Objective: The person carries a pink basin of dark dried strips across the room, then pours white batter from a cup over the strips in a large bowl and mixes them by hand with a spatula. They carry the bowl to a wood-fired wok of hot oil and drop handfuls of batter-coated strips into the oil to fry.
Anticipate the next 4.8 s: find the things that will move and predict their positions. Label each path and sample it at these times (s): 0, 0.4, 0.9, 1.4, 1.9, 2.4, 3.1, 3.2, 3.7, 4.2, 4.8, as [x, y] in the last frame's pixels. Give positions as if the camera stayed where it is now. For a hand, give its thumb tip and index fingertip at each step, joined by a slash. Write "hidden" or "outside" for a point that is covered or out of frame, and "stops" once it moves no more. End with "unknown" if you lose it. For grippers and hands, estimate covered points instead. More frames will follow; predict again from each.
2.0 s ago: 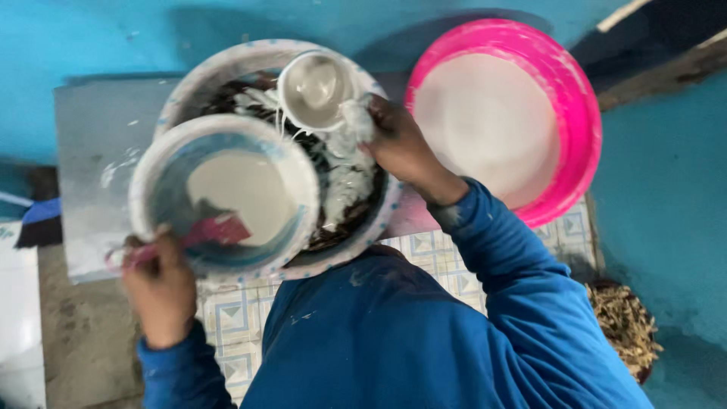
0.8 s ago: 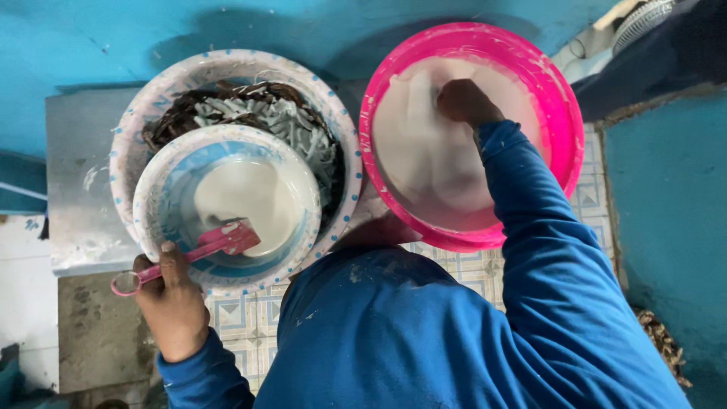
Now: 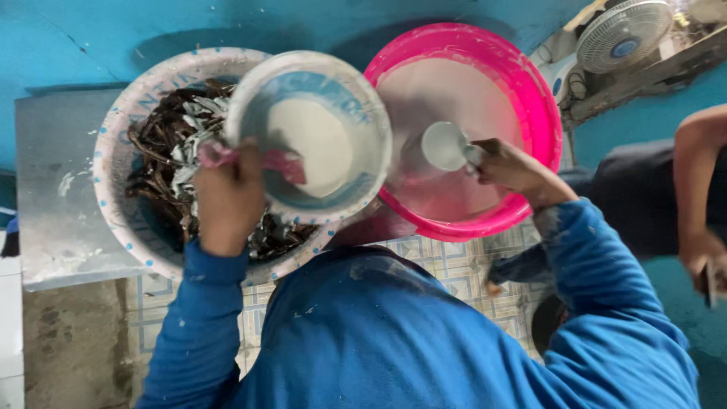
white plastic cup with handle: [441, 149] [525, 118] [344, 99] [200, 114] [253, 139] [334, 103] [488, 152] [487, 161] [435, 194] [486, 137] [372, 83]
small white and blue batter bowl: [309, 136] [429, 121] [185, 118] outside [28, 226] [257, 146] [318, 130] [315, 132] [268, 130] [349, 104] [244, 108]
pink spatula: [257, 159] [390, 135] [142, 151] outside outside [209, 177] [273, 162] [269, 164] [220, 167] [298, 123] [195, 131]
left hand: [252, 148]/[253, 160] [389, 103]/[378, 118] [130, 140]/[137, 164] outside outside [192, 165]/[200, 185] [263, 150]/[264, 158] [259, 152]/[259, 164] [208, 154]/[213, 166] [294, 107]/[296, 124] [187, 121]/[180, 129]
right hand: [471, 161]/[460, 159] [563, 121]/[564, 146] [387, 95]/[386, 106] [218, 127]/[219, 124] [291, 183]/[281, 175] [393, 116]/[388, 135] [495, 174]/[506, 160] [492, 185]/[502, 176] [457, 197]/[450, 198] [528, 151]/[516, 151] [418, 90]/[414, 107]

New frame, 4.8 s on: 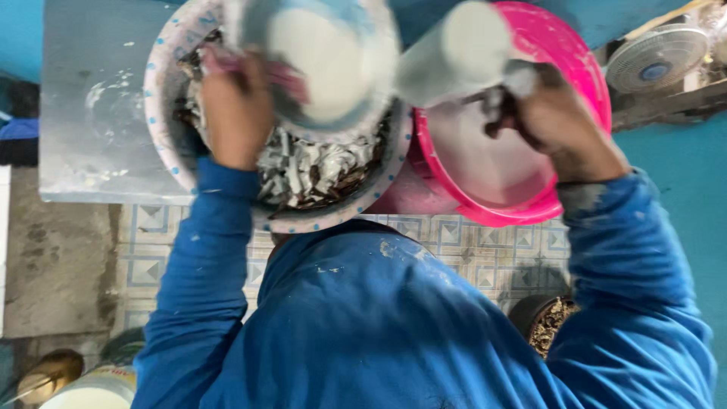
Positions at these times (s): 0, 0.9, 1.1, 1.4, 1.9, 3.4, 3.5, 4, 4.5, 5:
white plastic cup with handle: [454, 55] [335, 14] [290, 63] [386, 41] [542, 105] [562, 89] [533, 71] [329, 107] [326, 20] [393, 51]
small white and blue batter bowl: [312, 55] [107, 126] [120, 118] [256, 92] [390, 82] [442, 71] [401, 63] [97, 74] [100, 106] [269, 82]
pink spatula: [259, 69] [63, 191] [76, 180] [205, 128] [336, 104] [389, 79] [349, 76] [58, 127] [57, 166] [215, 114]
left hand: [255, 56]/[243, 64] [35, 176]/[44, 201] [52, 165]/[58, 189] [193, 110]/[191, 133] [333, 87]/[322, 103] [389, 61]/[378, 68] [348, 61]/[342, 73] [34, 110]/[34, 138] [32, 151]/[37, 173] [204, 100]/[198, 115]
right hand: [501, 71]/[489, 88] [364, 78]/[359, 71] [336, 107]/[332, 94] [413, 76]/[407, 89] [534, 126]/[540, 122] [612, 95]/[599, 118] [585, 75]/[570, 95] [351, 106]/[359, 98] [347, 96]/[349, 93] [441, 83]/[425, 89]

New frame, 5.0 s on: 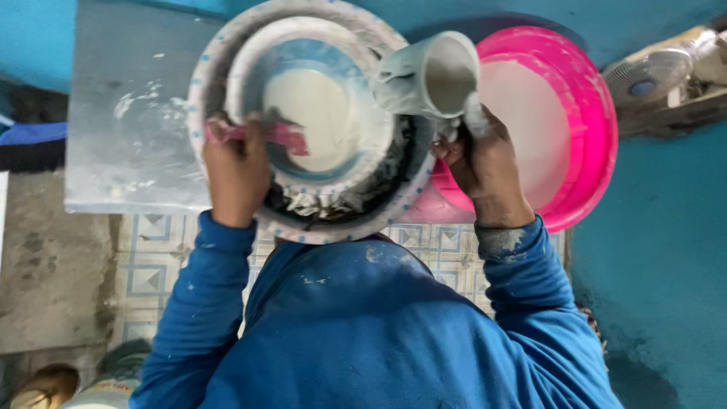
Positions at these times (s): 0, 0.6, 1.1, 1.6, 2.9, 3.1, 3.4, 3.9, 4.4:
white plastic cup with handle: [429, 75] [507, 162] [548, 136] [368, 131] [287, 111] [264, 115] [279, 122] [236, 70] [196, 40]
small white and blue batter bowl: [311, 102] [311, 100] [290, 117] [137, 130] [265, 141] [269, 145] [266, 147] [246, 97] [204, 71]
pink spatula: [259, 133] [275, 142] [253, 162] [107, 207] [209, 172] [212, 171] [205, 170] [197, 135] [156, 125]
left hand: [251, 120]/[242, 134] [267, 129]/[262, 132] [240, 144]/[237, 164] [77, 199]/[86, 207] [196, 156]/[190, 176] [199, 153]/[197, 174] [189, 154]/[191, 174] [174, 119]/[185, 141] [126, 112]/[142, 131]
right hand: [476, 106]/[458, 111] [499, 178]/[507, 177] [581, 148]/[565, 171] [390, 156]/[397, 157] [337, 135]/[323, 124] [317, 94]/[309, 79] [316, 81]/[319, 81] [338, 99]/[348, 103] [346, 120]/[341, 130]

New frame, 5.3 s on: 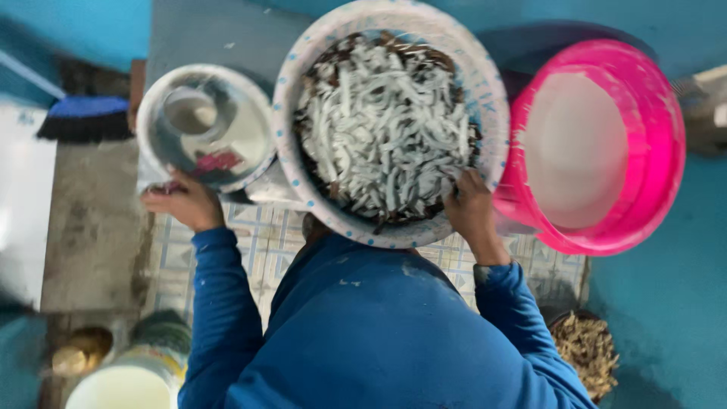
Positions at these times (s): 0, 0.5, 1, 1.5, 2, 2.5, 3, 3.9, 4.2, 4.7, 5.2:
pink spatula: [193, 173] [246, 195] [390, 143] [342, 59] outside outside [434, 70] [464, 218] [372, 184] [350, 60] [439, 135]
large blue-dotted bowl of dried strips: [391, 123] [389, 121] [389, 121] [378, 111] [378, 114] [374, 111] [371, 116] [374, 112] [376, 108] [379, 113] [376, 116]
left hand: [165, 163]/[169, 179] [241, 199]/[237, 201] [356, 215]/[324, 195] [289, 164]/[262, 148] [281, 150]/[254, 136] [281, 150]/[256, 136] [281, 152]/[259, 139] [288, 157]/[275, 144] [286, 158]/[279, 142] [283, 159]/[274, 143] [280, 187]/[257, 171]
right hand: [453, 188]/[453, 176] [405, 181]/[404, 174] [393, 145]/[387, 143] [369, 51]/[357, 51] [309, 65]/[296, 69] [398, 8]/[390, 1] [483, 64]/[486, 61] [436, 204]/[445, 206] [337, 176]/[348, 185] [337, 51]/[338, 56] [439, 124]/[444, 122]

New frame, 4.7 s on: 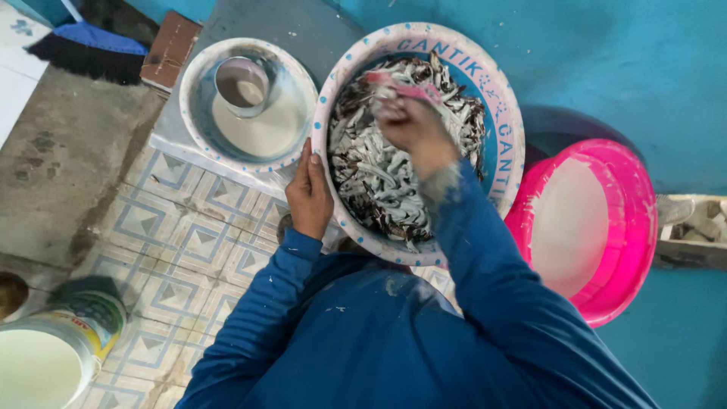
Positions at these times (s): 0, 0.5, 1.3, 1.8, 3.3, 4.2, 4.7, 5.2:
pink spatula: [404, 89] [458, 181] [461, 211] [424, 245] [242, 161] stops
left hand: [316, 159]/[309, 140] [304, 185]/[285, 162] [449, 250]/[443, 246] [411, 285]/[409, 288] [212, 209]/[197, 201] [284, 313]/[279, 330] [301, 296]/[286, 289] [362, 180]/[327, 168]
right hand: [395, 77]/[395, 81] [461, 171]/[465, 171] [445, 201]/[438, 200] [500, 150]/[486, 150] [459, 195]/[462, 179] [452, 183]/[452, 173] [439, 180]/[450, 157] [418, 145]/[420, 117]

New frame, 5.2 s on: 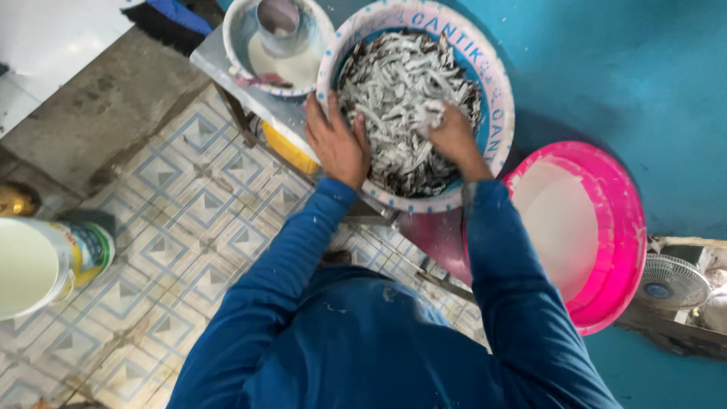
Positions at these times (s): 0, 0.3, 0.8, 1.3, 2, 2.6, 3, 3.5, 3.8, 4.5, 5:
left hand: [359, 114]/[330, 89] [362, 120]/[343, 95] [360, 122]/[345, 96] [355, 122]/[341, 95] [356, 127]/[347, 96] [356, 128]/[347, 96] [355, 128]/[347, 96] [356, 132]/[349, 97] [358, 131]/[351, 98] [353, 135]/[347, 102] [339, 139]/[334, 105]
right hand: [420, 120]/[426, 97] [425, 72]/[440, 41] [380, 72]/[392, 40] [395, 91]/[389, 64] [418, 133]/[418, 92] [450, 108]/[465, 95] [456, 112]/[470, 86] [451, 123]/[462, 100] [438, 123]/[458, 124] [446, 96]/[454, 98] [448, 100]/[442, 90]

